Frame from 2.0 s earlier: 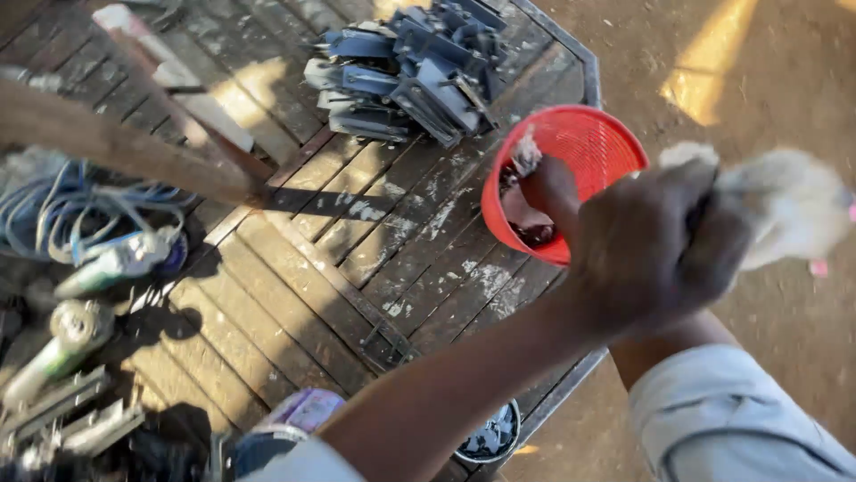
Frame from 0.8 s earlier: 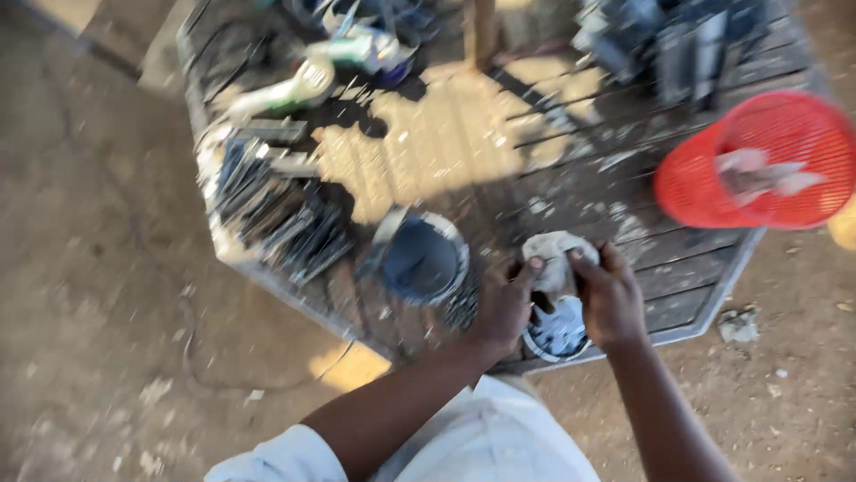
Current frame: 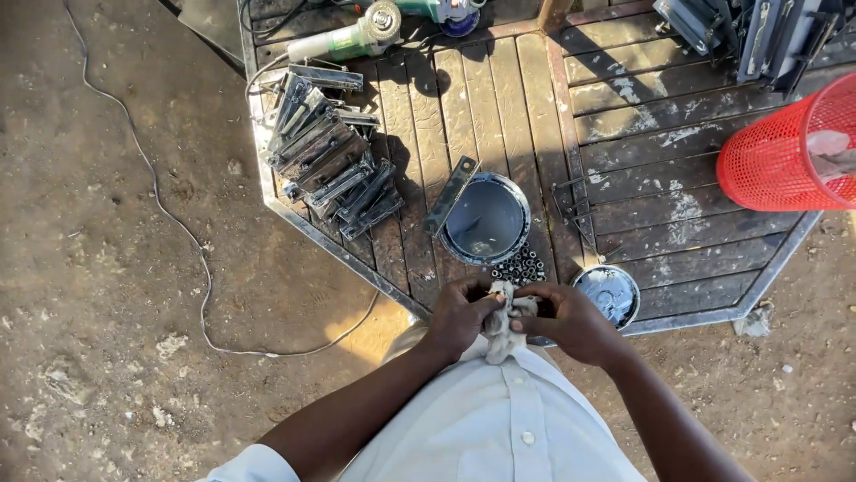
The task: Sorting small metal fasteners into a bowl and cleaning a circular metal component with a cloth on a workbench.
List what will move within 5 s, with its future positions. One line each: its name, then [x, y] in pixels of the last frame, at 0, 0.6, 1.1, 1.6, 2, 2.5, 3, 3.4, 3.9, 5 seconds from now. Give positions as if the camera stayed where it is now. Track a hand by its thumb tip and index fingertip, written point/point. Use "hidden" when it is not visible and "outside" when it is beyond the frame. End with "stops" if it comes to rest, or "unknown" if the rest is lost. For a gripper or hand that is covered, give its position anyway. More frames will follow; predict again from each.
white cloth rag: [504, 321] [480, 307] [450, 295] [450, 288] [439, 292] [444, 286] [446, 269] [451, 212] [424, 195] [446, 198]
metal angle bracket: [451, 195] [451, 195] [485, 190] [512, 229] [489, 230] [486, 215] [483, 242] [480, 239] [473, 232] [482, 209]
left hand: [503, 294]/[502, 285] [463, 281]/[460, 285] [437, 272]/[431, 276] [436, 266]/[430, 272] [422, 271]/[415, 277] [427, 269]/[420, 276] [436, 254]/[432, 253] [448, 202]/[447, 194] [415, 180]/[412, 177] [434, 186]/[436, 175]
right hand: [514, 326]/[510, 301] [513, 237]/[515, 246] [483, 201]/[486, 201] [525, 236]/[528, 223] [506, 239]/[502, 229] [505, 217]/[500, 211] [497, 241]/[501, 239] [490, 237]/[494, 238] [486, 236]/[487, 234] [493, 228]/[486, 216]

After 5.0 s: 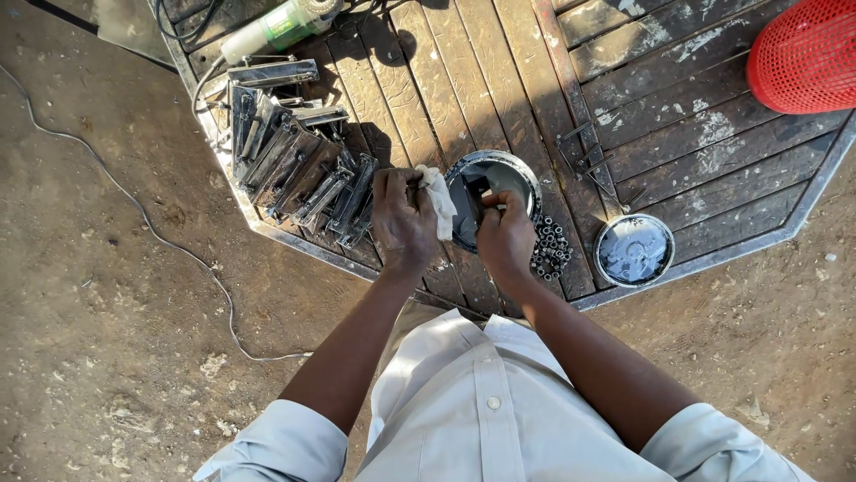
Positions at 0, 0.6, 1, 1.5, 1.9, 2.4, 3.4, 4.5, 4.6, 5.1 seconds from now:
white cloth rag: [436, 198] [470, 186] [458, 178] [463, 184] [472, 183] [455, 164] [494, 177] [478, 169] [486, 170] [501, 183]
metal angle bracket: [479, 198] [490, 194] [460, 229] [463, 235] [463, 226] [469, 237] [497, 235] [483, 221] [482, 230] [490, 248]
left hand: [420, 187]/[419, 176] [464, 172]/[467, 170] [447, 156]/[448, 147] [459, 161]/[465, 153] [467, 178]/[464, 184] [466, 191]/[462, 196] [492, 171]/[495, 171] [451, 147]/[459, 143] [467, 150]/[471, 144] [495, 174]/[485, 179]
right hand: [496, 215]/[486, 204] [506, 218]/[494, 207] [472, 219]/[467, 211] [475, 231]/[472, 221] [470, 226]/[465, 216] [478, 233]/[473, 226] [502, 249]/[495, 243] [486, 234]/[480, 229] [489, 234]/[485, 229] [489, 241]/[483, 239]

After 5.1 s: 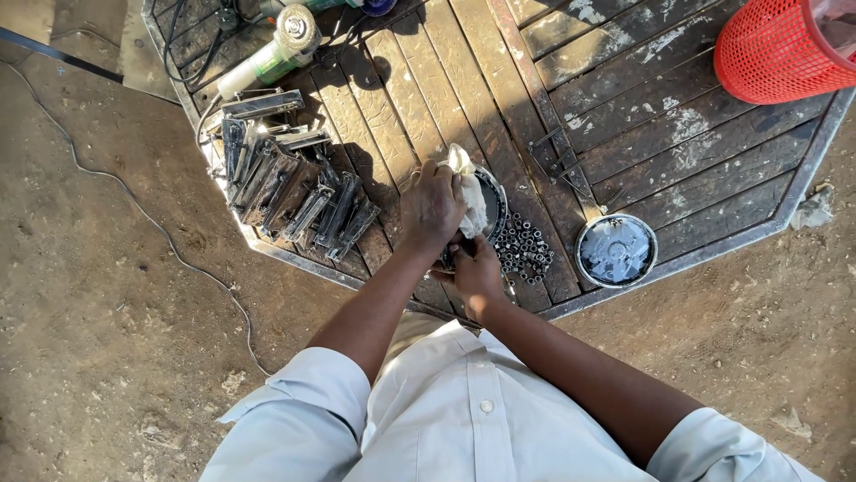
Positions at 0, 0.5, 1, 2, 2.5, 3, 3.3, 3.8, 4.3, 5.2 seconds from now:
white cloth rag: [465, 187] [458, 187] [459, 181] [453, 188] [427, 205] [416, 223] [430, 234] [428, 242] [428, 250] [488, 241]
metal angle bracket: [457, 250] [468, 273] [527, 262] [542, 216] [477, 178] stops
paint-covered paintbrush: hidden [472, 209] [474, 202] [470, 199] [449, 201] [432, 208] [433, 206] [436, 212] [426, 220] [453, 222]
left hand: [459, 180]/[449, 185] [455, 193]/[451, 196] [454, 177]/[453, 181] [454, 195]/[445, 189] [427, 210]/[415, 207] [415, 217]/[400, 217] [411, 222]/[393, 226] [416, 237]/[407, 240] [420, 251]/[419, 254] [440, 285]/[444, 273]
right hand: [456, 244]/[451, 242] [477, 286]/[469, 284] [547, 291]/[538, 285] [559, 246]/[566, 210] [504, 199]/[507, 189] [487, 208]/[503, 187] [457, 261]/[469, 255] [438, 251]/[445, 243] [423, 249]/[431, 248] [474, 242]/[490, 236]

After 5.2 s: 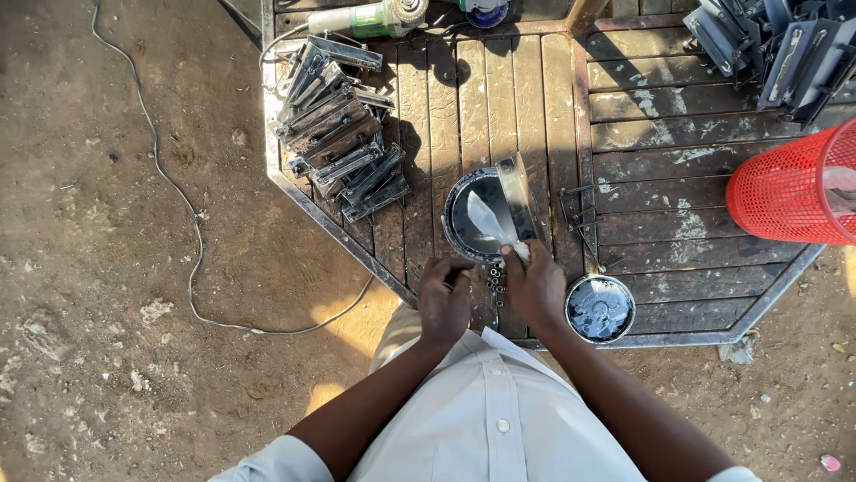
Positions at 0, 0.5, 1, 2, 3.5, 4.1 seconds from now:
white cloth rag: [516, 252] [543, 252] [544, 259] [557, 248] [495, 211] [508, 218]
metal angle bracket: [516, 201] [516, 201] [518, 197] [462, 167] [405, 231] [427, 230]
paint-covered paintbrush: [492, 224] [507, 226] [506, 232] [518, 226] [490, 223] [501, 234]
left hand: [463, 272]/[471, 264] [445, 198]/[445, 193] [510, 162]/[507, 156] [425, 171]/[421, 175] [389, 259]/[390, 262] [410, 254]/[410, 257]
right hand: [507, 247]/[517, 250] [533, 247]/[542, 249] [548, 248]/[537, 262] [548, 243]/[557, 250] [492, 215]/[501, 206] [507, 225]/[515, 221]

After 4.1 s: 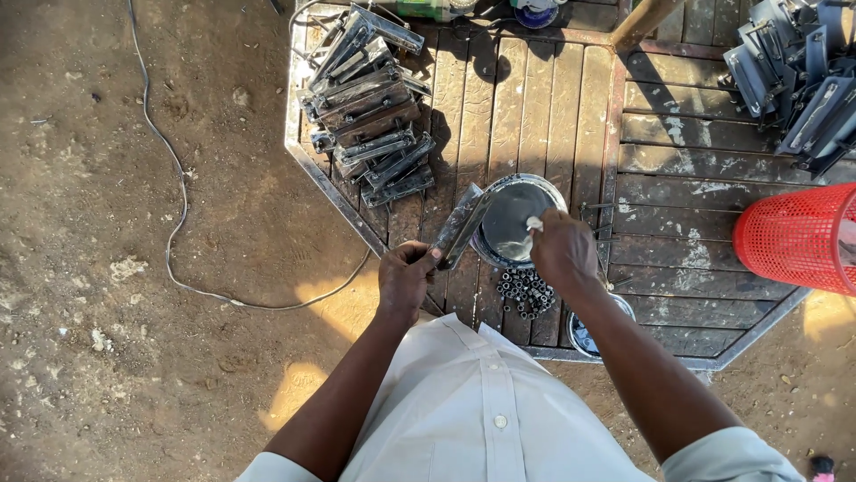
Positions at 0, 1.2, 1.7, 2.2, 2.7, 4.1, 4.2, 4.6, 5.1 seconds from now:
white cloth rag: [535, 225] [508, 220] [531, 225] [521, 206] [514, 213] [512, 200] [515, 204] [507, 206] [505, 219]
paint-covered paintbrush: [526, 240] [500, 212] [522, 235] [515, 219] [508, 221] [508, 212] [509, 218] [501, 216] [499, 226]
right hand: [533, 232]/[541, 229] [506, 222]/[514, 220] [531, 229]/[541, 229] [521, 214]/[531, 213] [513, 217]/[522, 214] [513, 209]/[523, 207] [517, 213]/[527, 211] [506, 215]/[513, 211] [504, 224]/[509, 223]

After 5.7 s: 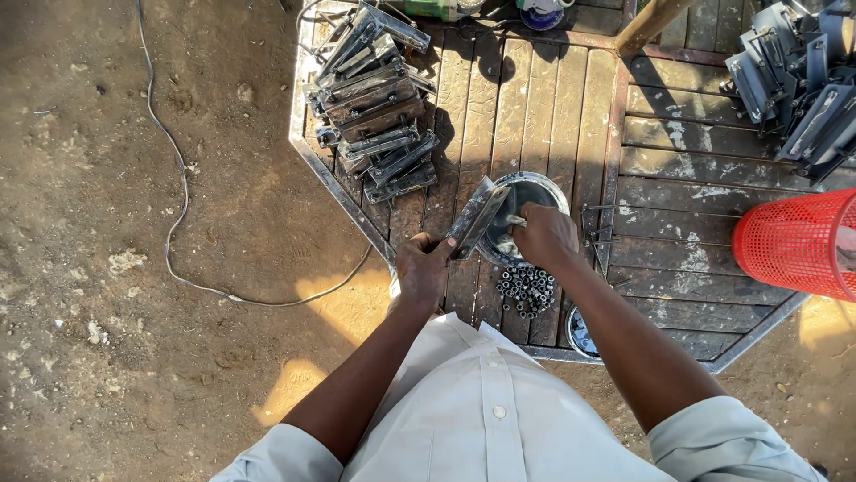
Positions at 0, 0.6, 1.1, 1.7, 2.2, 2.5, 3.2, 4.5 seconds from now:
white cloth rag: [516, 221] [533, 207] [520, 217] [523, 222] [529, 204] [518, 225] [514, 229] [529, 208]
paint-covered paintbrush: [510, 230] [530, 223] [511, 232] [516, 241] [523, 220] [511, 234] [505, 235] [526, 223]
right hand: [517, 227]/[524, 224] [541, 211]/[545, 208] [520, 222]/[527, 218] [529, 225]/[536, 219] [533, 217]/[544, 207] [523, 232]/[528, 225] [518, 236]/[521, 226] [540, 219]/[542, 212]

